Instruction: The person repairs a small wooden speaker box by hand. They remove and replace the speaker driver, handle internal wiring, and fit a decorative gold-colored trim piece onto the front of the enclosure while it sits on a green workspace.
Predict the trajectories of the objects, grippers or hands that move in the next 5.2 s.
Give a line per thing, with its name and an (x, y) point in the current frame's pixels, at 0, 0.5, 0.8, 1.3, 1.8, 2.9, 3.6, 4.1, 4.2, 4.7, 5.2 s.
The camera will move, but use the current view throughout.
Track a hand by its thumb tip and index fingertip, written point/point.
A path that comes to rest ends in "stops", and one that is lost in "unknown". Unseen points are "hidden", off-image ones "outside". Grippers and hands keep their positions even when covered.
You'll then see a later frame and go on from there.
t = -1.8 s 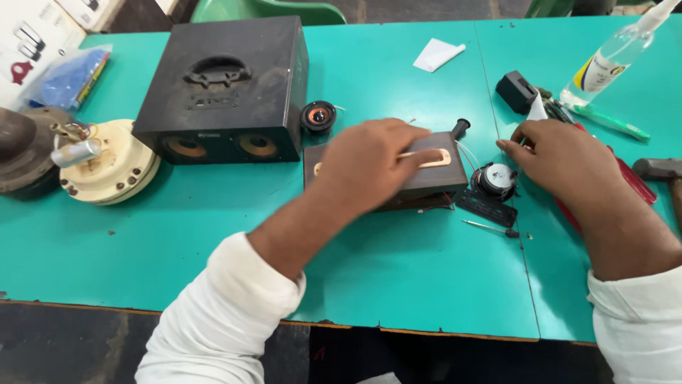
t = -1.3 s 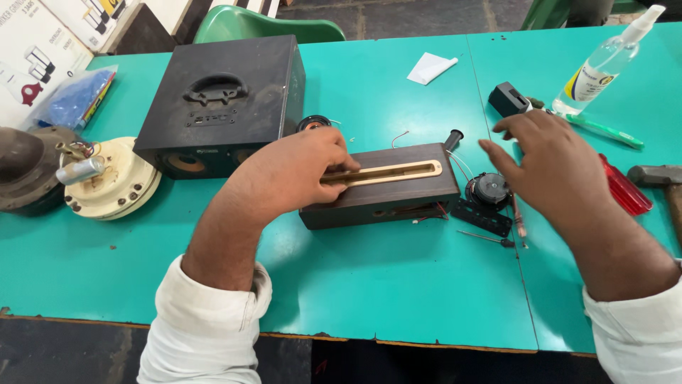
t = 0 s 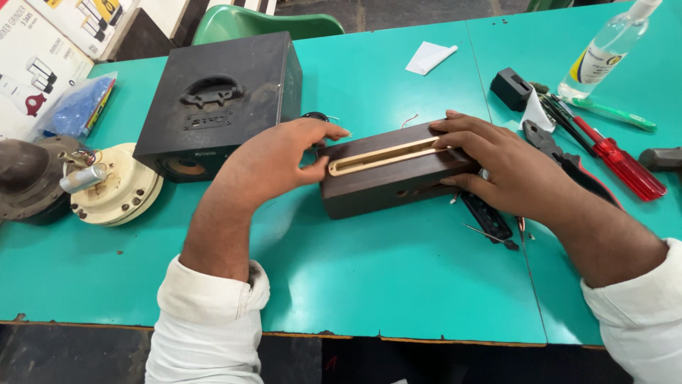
brown wooden speaker box: (396, 173) (401, 170) (398, 167) (397, 166) (398, 166) (417, 199) (423, 167) (445, 171) (447, 169) (461, 169) (467, 169)
gold slotted trim piece: (388, 156) (395, 152) (392, 144) (396, 140) (395, 140) (420, 168) (421, 147) (449, 129) (455, 127) (463, 122) (470, 116)
left hand: (331, 166)/(347, 133) (339, 169)/(344, 153) (335, 157)/(345, 138) (338, 158)/(344, 122) (340, 156)/(340, 127) (407, 206)/(391, 186) (426, 211)/(429, 197) (449, 234)/(430, 173) (451, 240)/(448, 185) (456, 245)/(469, 223) (451, 237)/(466, 187)
right hand: (449, 184)/(438, 147) (446, 182)/(444, 149) (451, 168)/(444, 144) (453, 168)/(445, 126) (452, 169)/(445, 118) (463, 180)/(437, 136) (445, 199)/(429, 180) (477, 160)/(470, 145) (481, 156)/(478, 138) (493, 146)/(493, 130) (501, 138)/(511, 130)

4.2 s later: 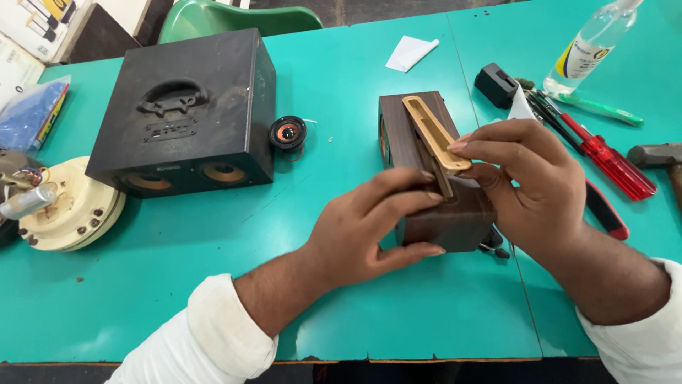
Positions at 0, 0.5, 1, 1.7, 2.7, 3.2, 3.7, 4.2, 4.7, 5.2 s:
brown wooden speaker box: (428, 179) (443, 178) (449, 179) (426, 165) (430, 172) (426, 172) (430, 170) (420, 166) stops
gold slotted trim piece: (435, 133) (443, 128) (450, 121) (423, 113) (425, 126) (419, 123) (423, 121) (416, 113) stops
left hand: (436, 253)/(430, 196) (442, 259)/(454, 237) (436, 250)/(448, 201) (430, 234)/(390, 135) (438, 248)/(410, 194) (431, 245)/(394, 183) (433, 241)/(394, 179) (426, 233)/(365, 164) (428, 241)/(372, 166) (428, 245)/(365, 162)
right hand: (463, 163)/(460, 145) (475, 152)/(475, 136) (483, 143)/(494, 135) (508, 144)/(498, 122) (494, 199)/(438, 149) (564, 219)/(491, 119) (498, 226)/(542, 92) (471, 259)/(455, 108) (443, 256)/(447, 128) (439, 226)/(454, 132)

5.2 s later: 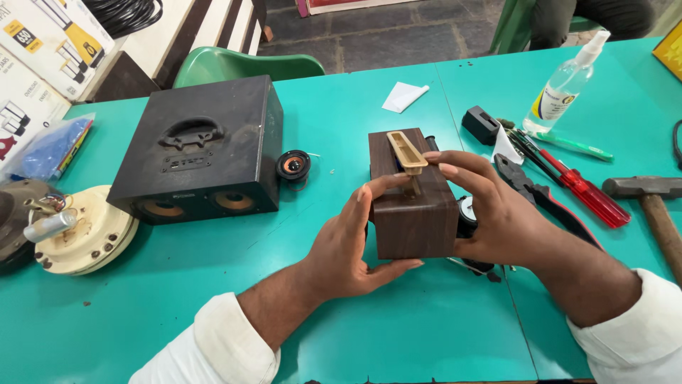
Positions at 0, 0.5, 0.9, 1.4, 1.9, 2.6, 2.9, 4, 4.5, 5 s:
brown wooden speaker box: (411, 197) (412, 197) (415, 192) (410, 194) (410, 197) (405, 204) (399, 192) (416, 178) (441, 193) (431, 161)
gold slotted trim piece: (406, 150) (405, 149) (407, 148) (402, 151) (403, 151) (410, 154) (403, 155) (411, 150) (435, 156) (417, 133)
left hand: (420, 267)/(364, 188) (420, 265)/(367, 186) (416, 253)/(372, 190) (416, 266)/(373, 187) (417, 269)/(370, 188) (404, 288)/(385, 197) (386, 239)/(339, 178) (381, 202)/(374, 189) (393, 226)/(350, 201) (368, 208)/(349, 143)
right hand: (431, 250)/(441, 165) (432, 249)/(439, 171) (435, 243)/(453, 160) (433, 248)/(445, 167) (433, 251)/(452, 167) (434, 221)/(432, 147) (445, 210)/(450, 145) (450, 187)/(464, 131) (434, 248)/(467, 178) (483, 182)/(502, 93)

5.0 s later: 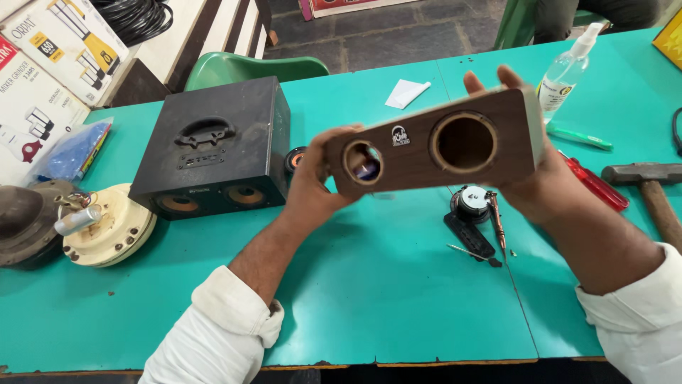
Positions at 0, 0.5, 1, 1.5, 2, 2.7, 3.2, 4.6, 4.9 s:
brown wooden speaker box: (428, 144) (410, 134) (421, 151) (420, 154) (413, 144) (413, 160) (411, 168) (415, 176) (408, 170)
gold slotted trim piece: (415, 118) (403, 104) (408, 112) (414, 121) (407, 108) (406, 121) (415, 132) (412, 146) (403, 142)
left hand: (371, 193)/(351, 130) (364, 175)/(346, 125) (401, 208)/(366, 145) (392, 213)/(367, 151) (392, 196)/(363, 152) (396, 211)/(361, 164) (381, 221)/(353, 173) (358, 228)/(368, 166) (351, 210)/(353, 137)
right hand: (478, 161)/(496, 77) (486, 120)/(466, 103) (495, 112)/(464, 121) (498, 113)/(465, 116) (432, 194)/(462, 107) (460, 162)/(488, 78) (485, 142)/(467, 126) (459, 158)/(450, 127) (456, 167)/(447, 130)

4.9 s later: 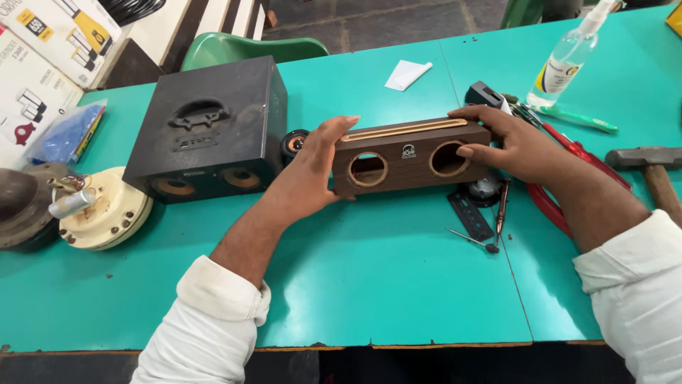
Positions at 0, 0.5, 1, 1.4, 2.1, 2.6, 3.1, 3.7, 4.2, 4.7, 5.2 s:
brown wooden speaker box: (409, 158) (411, 166) (417, 158) (406, 169) (399, 178) (400, 174) (403, 173) (403, 171) (394, 170) (397, 172) (397, 177)
gold slotted trim piece: (405, 129) (406, 141) (412, 133) (403, 153) (403, 164) (397, 164) (404, 163) (402, 157) (392, 156) (396, 161) (395, 166)
left hand: (352, 198)/(354, 124) (337, 181)/(352, 135) (337, 179)/(352, 147) (308, 150)/(327, 142) (357, 165)/(351, 130) (382, 184)/(358, 121) (384, 207)/(386, 151) (373, 198)/(383, 153) (372, 197)/(370, 151) (369, 202)/(373, 158) (370, 206)/(373, 162)
right hand: (458, 155)/(449, 117) (465, 164)/(452, 122) (469, 148)/(459, 108) (465, 175)/(447, 119) (438, 163)/(449, 101) (433, 167)/(453, 92) (438, 184)/(456, 95) (463, 174)/(442, 139) (490, 180)/(492, 176) (484, 139)/(483, 134) (456, 157)/(447, 151)

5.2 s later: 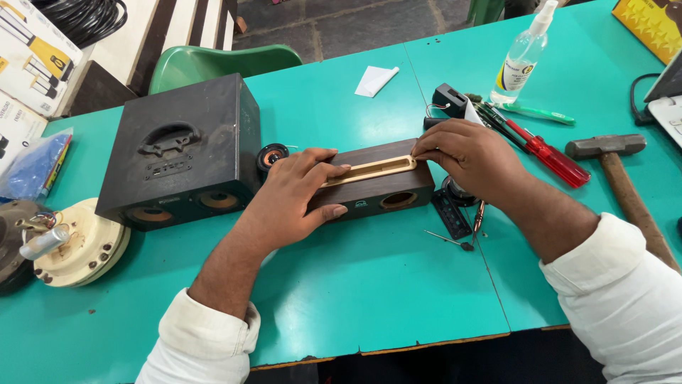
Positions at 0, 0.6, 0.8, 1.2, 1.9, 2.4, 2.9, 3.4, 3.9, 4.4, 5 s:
gold slotted trim piece: (367, 171) (367, 171) (366, 170) (366, 170) (368, 170) (368, 171) (367, 170) (315, 174) stops
small thin black-handled screwdriver: (450, 240) (450, 240) (450, 240) (450, 240) (450, 240) (450, 240) (440, 178) (430, 112) (419, 130) (444, 127) (433, 132)
left hand: (346, 212)/(345, 169) (345, 213)/(344, 168) (346, 213)/(344, 168) (344, 212)/(343, 168) (346, 212)/(345, 167) (344, 213)/(344, 169) (346, 212)/(344, 166) (398, 154)/(400, 124) (417, 139)/(407, 130) (419, 138)/(409, 126) (425, 147)/(416, 143)
right hand: (425, 157)/(417, 152) (425, 163)/(415, 156) (425, 167)/(416, 157) (428, 173)/(414, 159) (432, 163)/(419, 150) (443, 242)/(454, 228) (435, 229)/(439, 223) (429, 122)/(430, 108) (426, 129)/(429, 124) (438, 134)/(429, 130) (435, 137)/(425, 137)

